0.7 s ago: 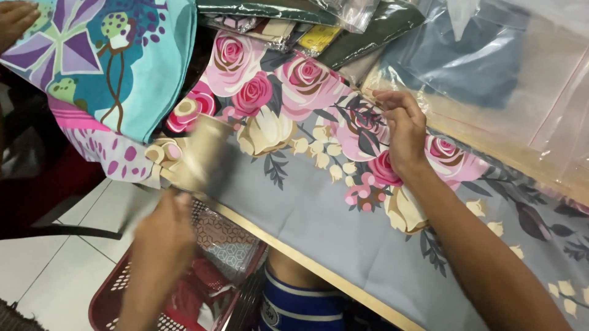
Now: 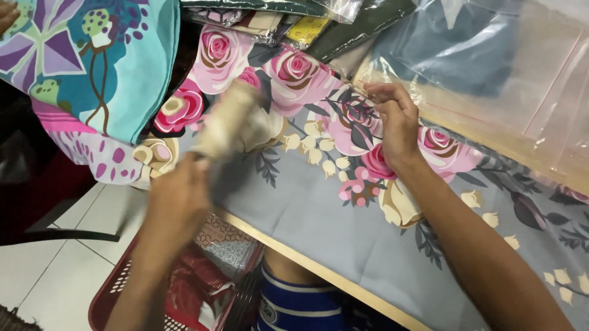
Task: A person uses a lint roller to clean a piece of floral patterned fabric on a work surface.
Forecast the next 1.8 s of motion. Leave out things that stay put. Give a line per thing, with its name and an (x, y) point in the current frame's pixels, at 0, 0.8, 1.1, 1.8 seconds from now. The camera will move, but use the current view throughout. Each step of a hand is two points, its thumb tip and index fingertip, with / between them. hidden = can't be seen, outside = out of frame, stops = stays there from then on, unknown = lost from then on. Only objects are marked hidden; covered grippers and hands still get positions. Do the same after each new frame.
lint roller: (227, 122) (249, 75) (389, 28) (525, 102)
left hand: (201, 168)/(201, 164) (237, 123)/(237, 118) (367, 95)/(367, 68) (370, 106)/(363, 100)
right hand: (378, 108)/(370, 89) (376, 98)/(361, 86) (359, 90)/(353, 79) (536, 156)/(520, 164)

